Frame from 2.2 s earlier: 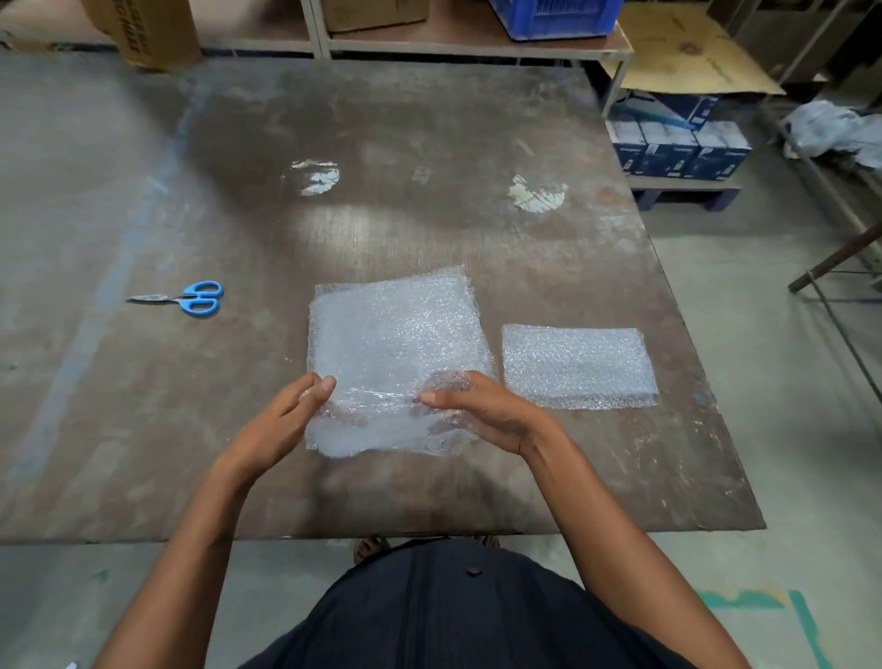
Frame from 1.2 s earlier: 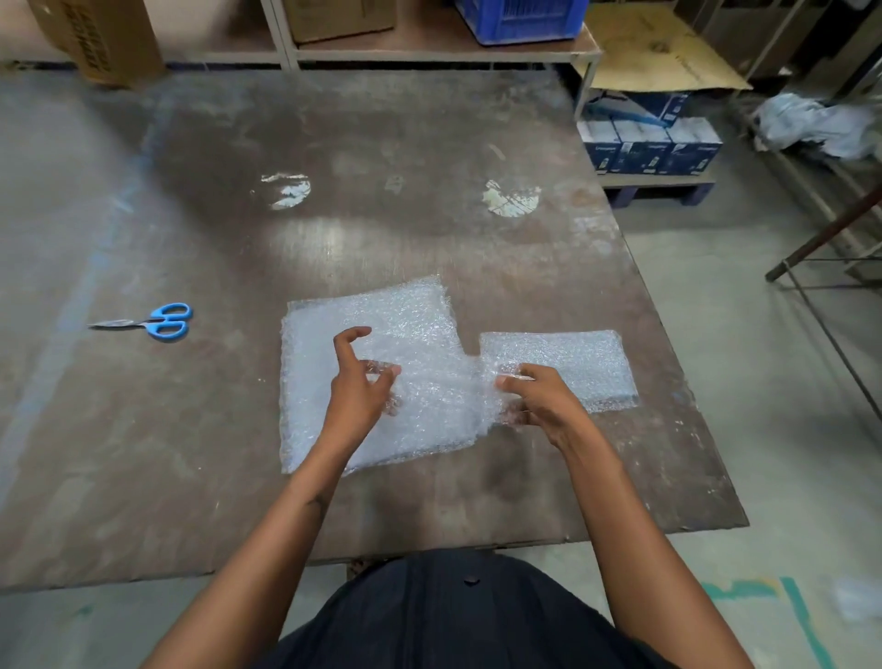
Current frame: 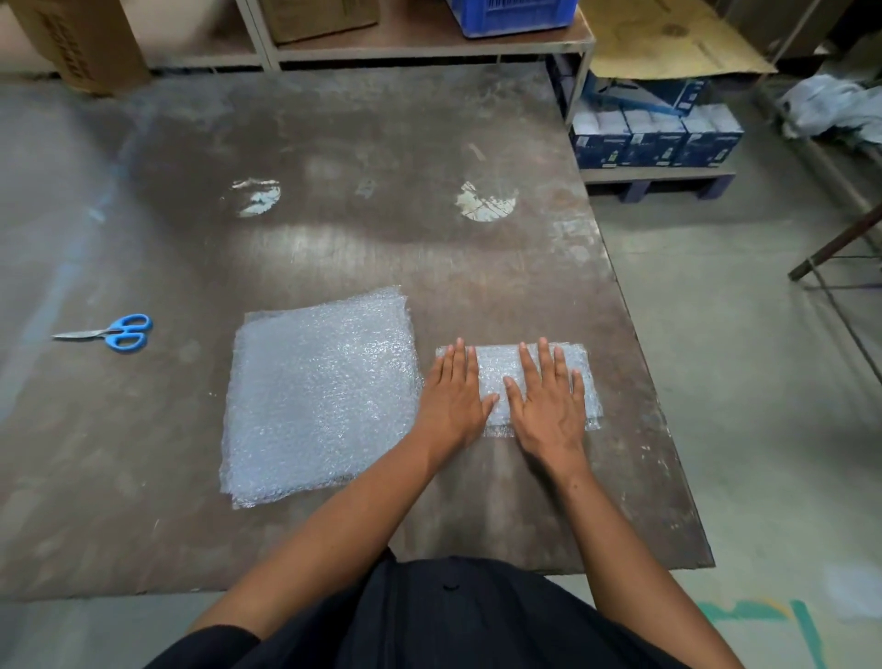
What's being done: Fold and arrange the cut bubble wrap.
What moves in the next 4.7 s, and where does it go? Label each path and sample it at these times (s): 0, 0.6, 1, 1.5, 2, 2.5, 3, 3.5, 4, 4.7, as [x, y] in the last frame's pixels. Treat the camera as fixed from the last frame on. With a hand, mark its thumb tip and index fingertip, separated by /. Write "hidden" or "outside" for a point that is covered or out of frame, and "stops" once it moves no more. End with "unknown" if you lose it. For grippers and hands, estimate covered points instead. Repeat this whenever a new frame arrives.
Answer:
clear bubble wrap sheet: [322, 396] [322, 396] [314, 402] [294, 398] [292, 398] [288, 407] [295, 408] [300, 442] [295, 455] [302, 446]
left hand: [494, 390]/[465, 346] [296, 351]/[275, 333] [264, 352]/[241, 335] [254, 353]/[236, 325] [318, 345]/[314, 313] [298, 367]/[290, 336] [251, 367]/[237, 356] [211, 436]/[230, 419] [231, 480]/[217, 430] [221, 410]/[210, 429]
right hand: [512, 378]/[529, 346] [383, 362]/[387, 337] [355, 346]/[369, 329] [328, 351]/[353, 321] [325, 339]/[346, 312] [330, 359]/[349, 330] [366, 359]/[362, 353] [393, 424]/[382, 425] [394, 449]/[390, 417] [388, 385]/[395, 381]

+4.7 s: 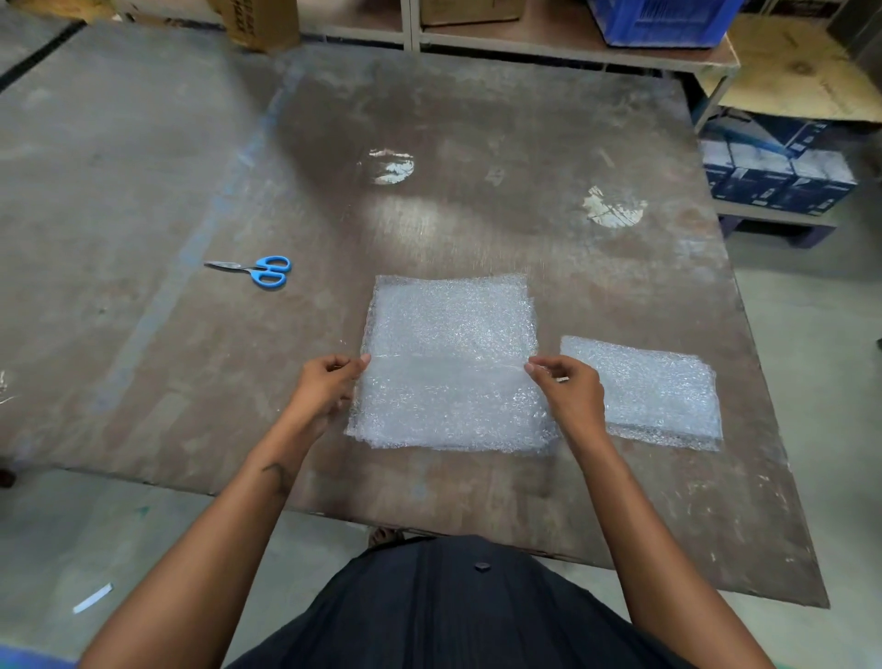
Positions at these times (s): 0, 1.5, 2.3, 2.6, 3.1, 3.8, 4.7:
clear bubble wrap sheet: [449, 403] [447, 402] [442, 398] [447, 399] [458, 401] [619, 379] [645, 386]
left hand: [371, 357]/[357, 371] [389, 356]/[377, 340] [422, 390]/[410, 344] [421, 390]/[402, 345] [401, 372]/[388, 369] [552, 340]/[539, 321] [609, 369]/[600, 331]
right hand: [527, 364]/[532, 362] [416, 413]/[428, 376] [446, 399]/[452, 359] [509, 375]/[517, 350] [532, 381]/[538, 374] [702, 357]/[705, 358] [619, 389]/[641, 359]

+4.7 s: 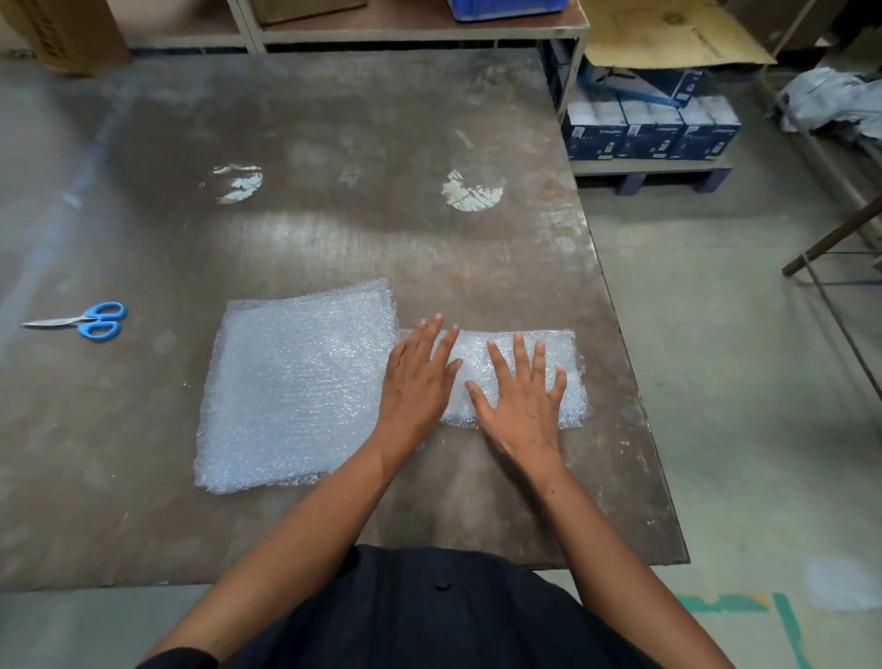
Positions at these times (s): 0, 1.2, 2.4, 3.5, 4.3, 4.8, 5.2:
clear bubble wrap sheet: [300, 388] [297, 382] [314, 361] [304, 323] [317, 323] [287, 287] [324, 290]
left hand: [459, 364]/[446, 325] [335, 457]/[339, 449] [215, 375]/[218, 377] [260, 321]/[258, 290] [258, 342]/[261, 336] [205, 268]/[189, 273] [230, 280]/[235, 295]
right hand: [475, 381]/[498, 345] [360, 456]/[356, 441] [369, 304]/[371, 317] [299, 320]/[301, 289] [351, 342]/[356, 337] [334, 254]/[347, 256] [391, 255]/[410, 268]

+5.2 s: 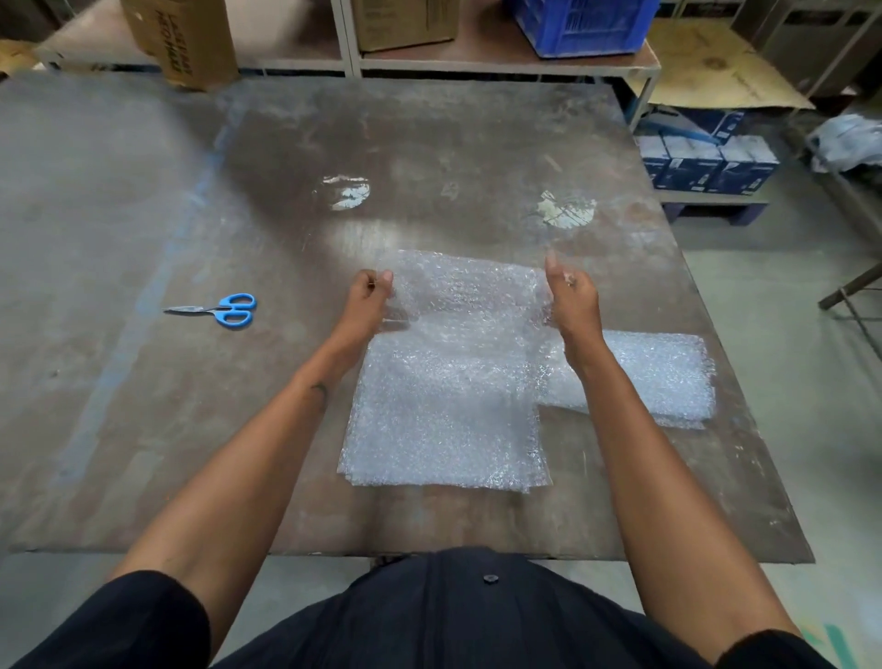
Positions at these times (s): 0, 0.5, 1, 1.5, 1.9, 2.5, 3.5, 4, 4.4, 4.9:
clear bubble wrap sheet: [466, 291] [571, 360] [632, 369] stops
clear bubble wrap sheet: [445, 404] [445, 404] [445, 404] [445, 404] [445, 404] [445, 404] [426, 396] [427, 396] [431, 397] [442, 393]
left hand: [396, 276]/[393, 290] [488, 326]/[475, 324] [569, 351]/[551, 322] [600, 372]/[576, 330] [536, 401]/[520, 378] [503, 470]/[496, 460] [467, 385]/[464, 385] [454, 360]/[455, 369] [460, 358]/[452, 361] [426, 354]/[427, 355]
right hand: [550, 261]/[550, 275] [625, 346]/[649, 342] [695, 356]/[719, 334] [628, 374]/[646, 345] [574, 383]/[566, 372] [490, 425]/[504, 418] [471, 394]/[466, 403] [466, 401]/[474, 411] [483, 385]/[491, 395] [506, 368]/[511, 360]

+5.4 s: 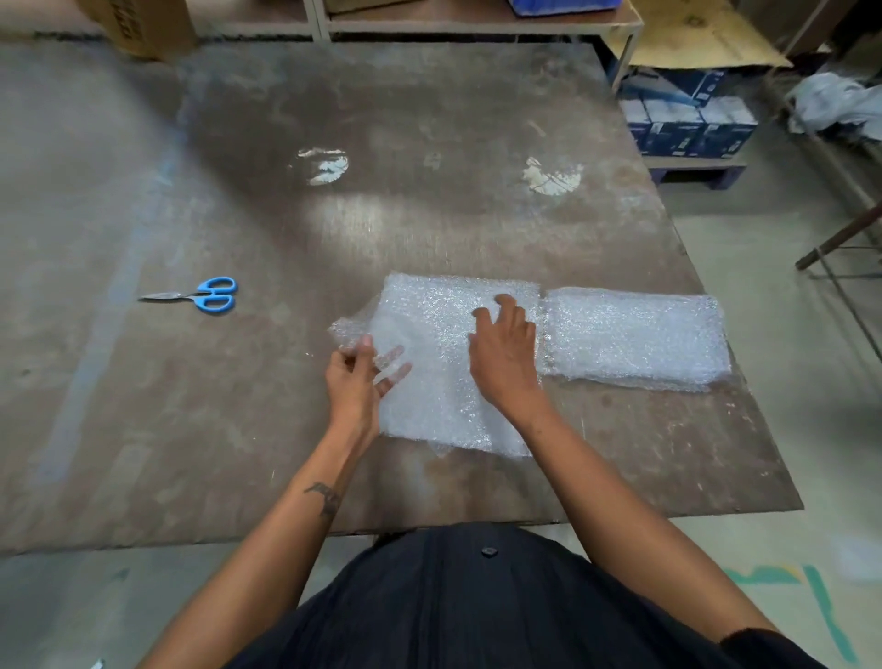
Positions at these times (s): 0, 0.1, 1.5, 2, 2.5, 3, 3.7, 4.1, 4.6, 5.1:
clear bubble wrap sheet: [413, 370] [400, 374] [404, 355] [400, 353] [403, 355] [388, 342] [404, 340] [516, 325] [644, 330] [638, 332]
left hand: [375, 341]/[372, 350] [394, 336]/[389, 347] [382, 285]/[365, 272] [381, 303]/[370, 293] [410, 335]/[403, 295] [385, 331]/[341, 297] [359, 292]/[372, 303] [465, 322]/[452, 311] [600, 337]/[592, 289] [625, 329]/[627, 290]
right hand: [465, 342]/[470, 322] [416, 331]/[429, 309] [370, 401]/[382, 371] [351, 391]/[370, 371] [423, 353]/[445, 337] [396, 334]/[410, 339] [415, 316]/[421, 317] [572, 311]/[572, 308] [695, 307]/[715, 301] [629, 318]/[633, 292]

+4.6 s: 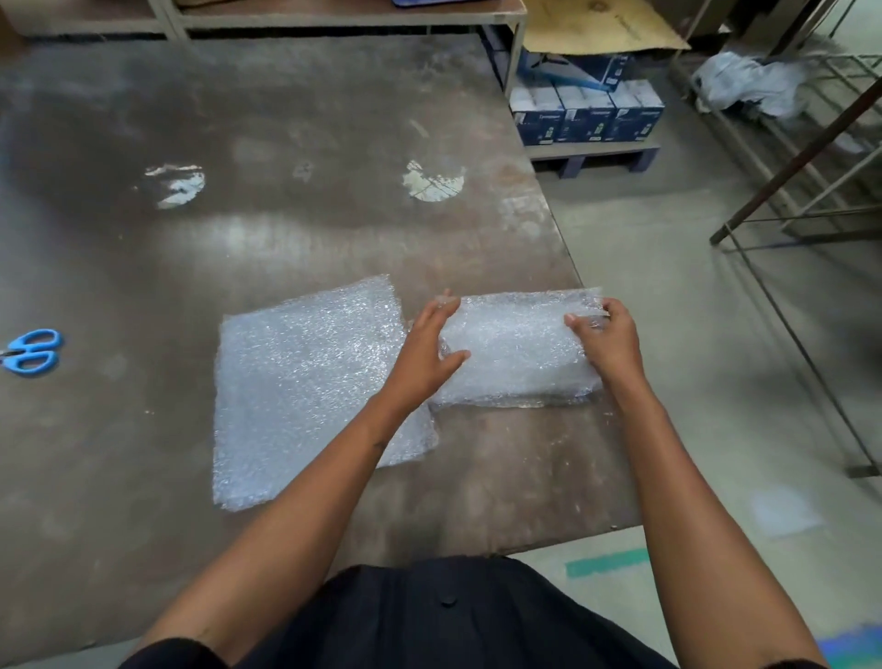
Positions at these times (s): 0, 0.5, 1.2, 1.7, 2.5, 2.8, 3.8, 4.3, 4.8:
clear bubble wrap sheet: [317, 386] [317, 386] [317, 386] [296, 400] [272, 411] [230, 423] [222, 426] [180, 422] [158, 401]
left hand: [471, 359]/[459, 307] [495, 349]/[495, 306] [389, 418]/[375, 388] [376, 470]/[366, 433] [240, 376]/[247, 390] [184, 382]/[191, 385] [202, 427]/[196, 387] [184, 430]/[141, 384] [16, 409]/[129, 381]
right hand: [566, 317]/[588, 307] [503, 334]/[509, 305] [421, 393]/[415, 374] [362, 397]/[371, 383] [243, 404]/[259, 403] [255, 431]/[268, 394] [219, 403]/[247, 386] [178, 406]/[187, 404] [158, 394]/[158, 397]

